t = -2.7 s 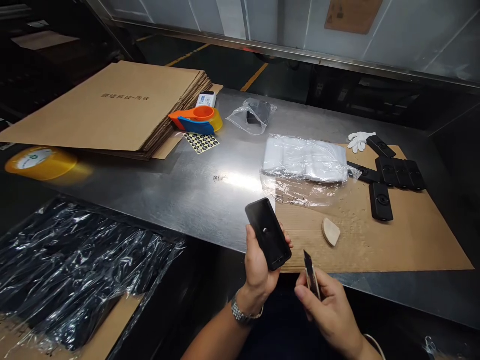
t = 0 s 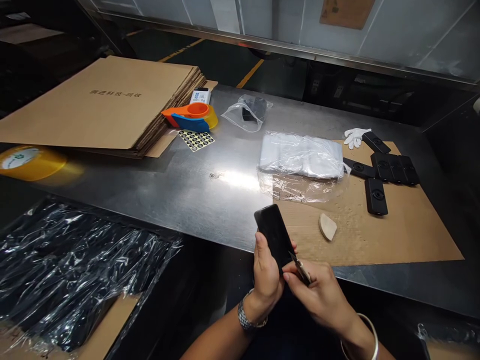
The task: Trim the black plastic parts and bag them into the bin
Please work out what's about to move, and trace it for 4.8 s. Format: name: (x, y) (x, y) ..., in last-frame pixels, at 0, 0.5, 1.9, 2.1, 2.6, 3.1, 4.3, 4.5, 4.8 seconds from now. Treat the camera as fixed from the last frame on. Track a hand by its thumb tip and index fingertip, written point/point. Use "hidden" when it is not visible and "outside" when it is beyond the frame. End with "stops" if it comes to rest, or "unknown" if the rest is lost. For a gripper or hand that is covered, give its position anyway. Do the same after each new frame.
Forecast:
black plastic housing: (275, 238) (288, 244) (281, 242) (286, 245) (297, 263) (298, 278) (289, 251) (290, 249) (293, 243)
cream utility knife: (301, 270) (308, 270) (322, 260) (327, 266) (306, 263) (322, 245) (328, 273) (356, 244) (364, 227)
left hand: (257, 232)/(287, 239) (277, 228)/(296, 237) (268, 229)/(292, 238) (276, 230)/(297, 243) (292, 242)/(308, 263) (296, 247)/(316, 277) (281, 232)/(306, 251) (283, 229)/(304, 247) (286, 224)/(307, 240)
right hand: (287, 274)/(283, 284) (293, 271)/(291, 277) (306, 265)/(309, 278) (306, 268)/(307, 274) (297, 265)/(305, 273) (313, 242)/(305, 246) (308, 273)/(304, 251) (344, 243)/(343, 233) (366, 232)/(366, 224)

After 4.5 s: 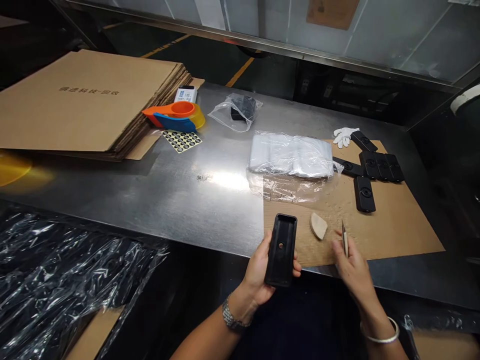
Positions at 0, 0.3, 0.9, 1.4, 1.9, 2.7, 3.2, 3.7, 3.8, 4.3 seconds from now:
black plastic housing: (281, 250) (284, 244) (294, 232) (293, 226) (293, 228) (293, 228) (293, 228) (309, 257) (305, 265) (298, 250)
cream utility knife: (345, 242) (353, 225) (364, 234) stops
clear plastic bag: hidden hidden hidden (285, 179) (293, 176) (301, 177) (300, 184) (280, 200) (282, 202) (285, 218)
left hand: (272, 230)/(294, 248) (275, 226)/(297, 240) (297, 222)/(291, 214) (289, 213)/(289, 199) (305, 174)/(308, 166) (308, 180)/(305, 181) (284, 201)/(293, 195) (278, 213)/(278, 217) (280, 218)/(281, 222) (289, 241)/(295, 234)
right hand: (334, 242)/(333, 231) (355, 229)/(355, 221) (325, 210)/(318, 201) (305, 173)/(307, 172) (307, 174)/(309, 171) (309, 183)/(306, 192) (305, 209)/(299, 209) (318, 260)/(315, 270) (316, 264)/(314, 275) (311, 256)/(306, 248)

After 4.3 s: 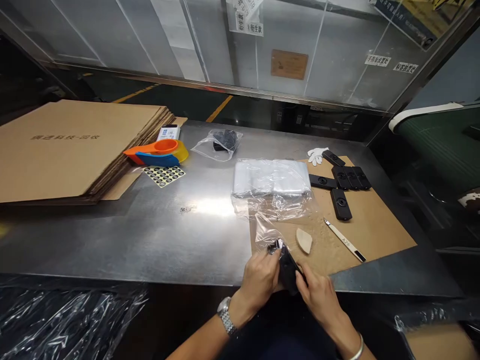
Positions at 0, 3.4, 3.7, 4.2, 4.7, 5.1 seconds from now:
black plastic housing: hidden (339, 198) (273, 248) (270, 276) (267, 266) (263, 260)
beige wedge-shaped pad: (304, 240) (304, 240) (303, 238) (280, 266) (285, 262) (300, 268)
left hand: (277, 260)/(282, 252) (311, 243)/(304, 219) (283, 243)/(277, 227) (282, 271)/(287, 252) (279, 273)/(272, 233) (245, 233)/(265, 223)
right hand: (300, 272)/(295, 265) (345, 211)/(343, 190) (299, 239)/(299, 224) (285, 282)/(276, 248) (287, 264)/(277, 244) (300, 275)/(293, 255)

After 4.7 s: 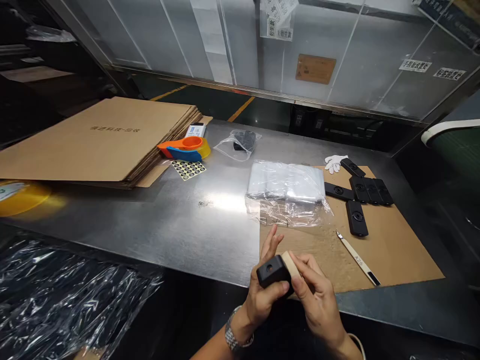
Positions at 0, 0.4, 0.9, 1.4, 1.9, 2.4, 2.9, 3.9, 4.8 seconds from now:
black plastic housing: (274, 274) (270, 266) (274, 298) (269, 277) (263, 274) (274, 284) (278, 284) (260, 270) (248, 263)
cream utility knife: (358, 259) (358, 259) (358, 259) (358, 259) (358, 259) (358, 259) (358, 259) (347, 253) (274, 316)
beige wedge-shaped pad: (292, 272) (306, 280) (284, 272) (268, 315) (283, 308) (313, 248) stops
left hand: (285, 283)/(282, 241) (256, 236)/(275, 228) (269, 254)/(297, 259) (263, 248)/(277, 241) (259, 248)/(268, 256) (281, 263)/(275, 257) (288, 287)/(288, 262) (247, 242)/(260, 229) (225, 246)/(239, 224)
right hand: (295, 275)/(287, 253) (306, 288)/(301, 266) (295, 284)/(281, 266) (273, 327)/(263, 301) (287, 315)/(277, 313) (310, 253)/(310, 238) (284, 265)/(279, 260) (343, 253)/(341, 259) (270, 315)/(275, 338)

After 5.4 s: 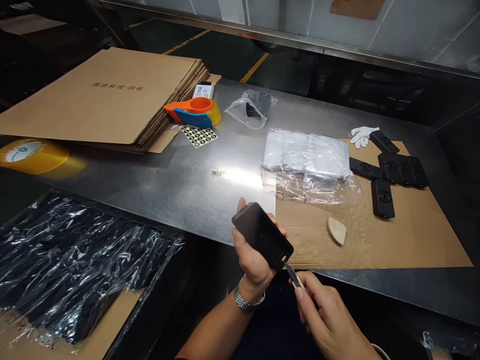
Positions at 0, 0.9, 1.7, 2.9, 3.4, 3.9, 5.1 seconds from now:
black plastic housing: (263, 236) (249, 245) (265, 235) (272, 236) (276, 238) (284, 244) (309, 264)
cream utility knife: (297, 283) (288, 281) (318, 277) (322, 277) (316, 272) (320, 317) (322, 277)
left hand: (233, 226)/(242, 198) (213, 252)/(215, 217) (240, 217)/(251, 196) (248, 215)/(259, 195) (254, 215)/(265, 196) (263, 243)/(274, 204) (308, 234)/(321, 252)
right hand: (297, 290)/(291, 301) (309, 303)/(293, 269) (323, 286)/(309, 261) (328, 284)/(311, 261) (325, 282)/(311, 266) (304, 283)/(295, 302) (302, 279)/(318, 292)

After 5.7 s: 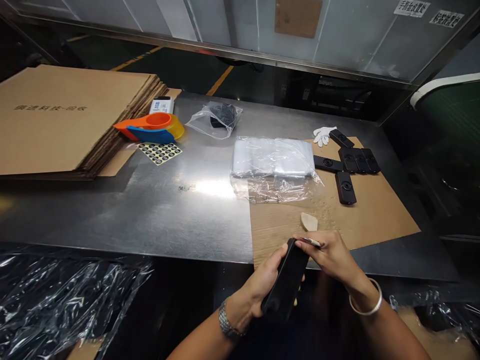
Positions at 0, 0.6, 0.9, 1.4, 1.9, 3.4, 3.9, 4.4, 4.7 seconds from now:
black plastic housing: (287, 279) (284, 270) (271, 258) (266, 256) (266, 258) (283, 232) stops
cream utility knife: (311, 242) (310, 239) (295, 265) (297, 268) (299, 269) (341, 223) stops
clear plastic bag: hidden hidden hidden hidden hidden (277, 188) (282, 185) (288, 181) (283, 183)
left hand: (286, 244)/(305, 273) (277, 243)/(284, 230) (263, 232)/(285, 236) (247, 232)/(265, 222) (244, 234)/(257, 220) (280, 200)/(284, 195) unknown
right hand: (297, 241)/(299, 252) (293, 241)/(294, 250) (280, 277)/(282, 245) (282, 271)/(279, 269) (284, 273)/(282, 273) unknown

